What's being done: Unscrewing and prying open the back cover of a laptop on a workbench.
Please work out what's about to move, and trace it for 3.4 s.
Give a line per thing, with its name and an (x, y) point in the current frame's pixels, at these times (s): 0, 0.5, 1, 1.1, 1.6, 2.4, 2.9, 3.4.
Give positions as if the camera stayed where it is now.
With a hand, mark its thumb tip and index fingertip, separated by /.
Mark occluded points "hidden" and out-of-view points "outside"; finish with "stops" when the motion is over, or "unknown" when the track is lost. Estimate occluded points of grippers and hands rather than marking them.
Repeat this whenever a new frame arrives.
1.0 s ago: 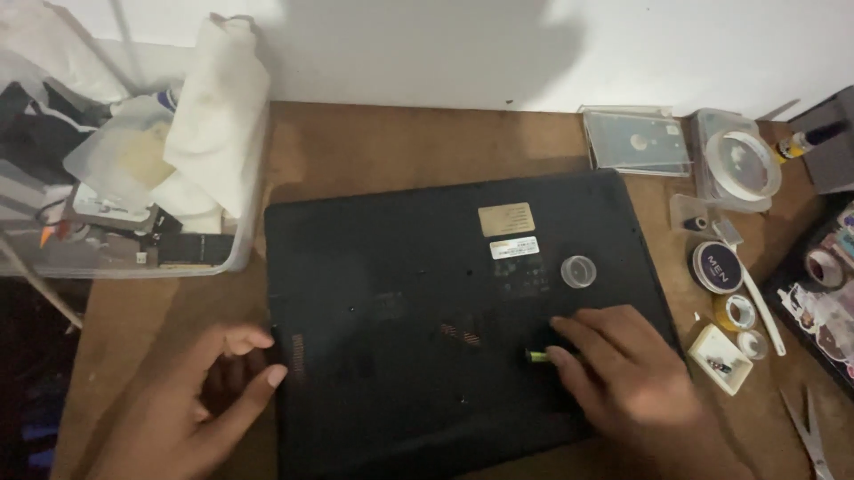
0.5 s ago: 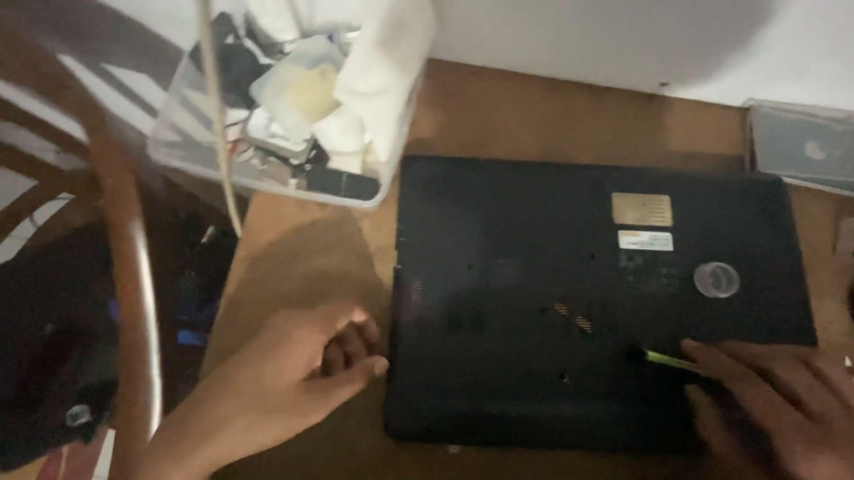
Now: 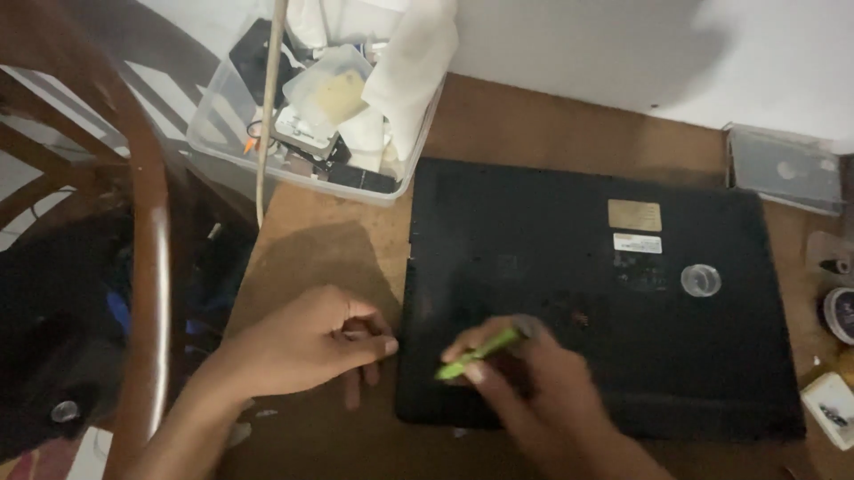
green precision screwdriver with black cap: (483, 351) (468, 347) (476, 345) (470, 349) (470, 358) (471, 370) (464, 378) (543, 379)
left hand: (398, 350)/(381, 375) (394, 344)/(374, 371) (392, 376)/(400, 356) (390, 376)/(403, 354) (391, 374)/(405, 365) (392, 377)/(409, 365) (393, 377)/(410, 369) (405, 382)/(412, 381)
right hand: (478, 371)/(475, 347) (455, 360)/(455, 342) (465, 356)/(464, 341) (459, 361)/(458, 344) (457, 372)/(460, 354) (458, 381)/(461, 366) (453, 391)/(450, 373) (526, 394)/(524, 371)

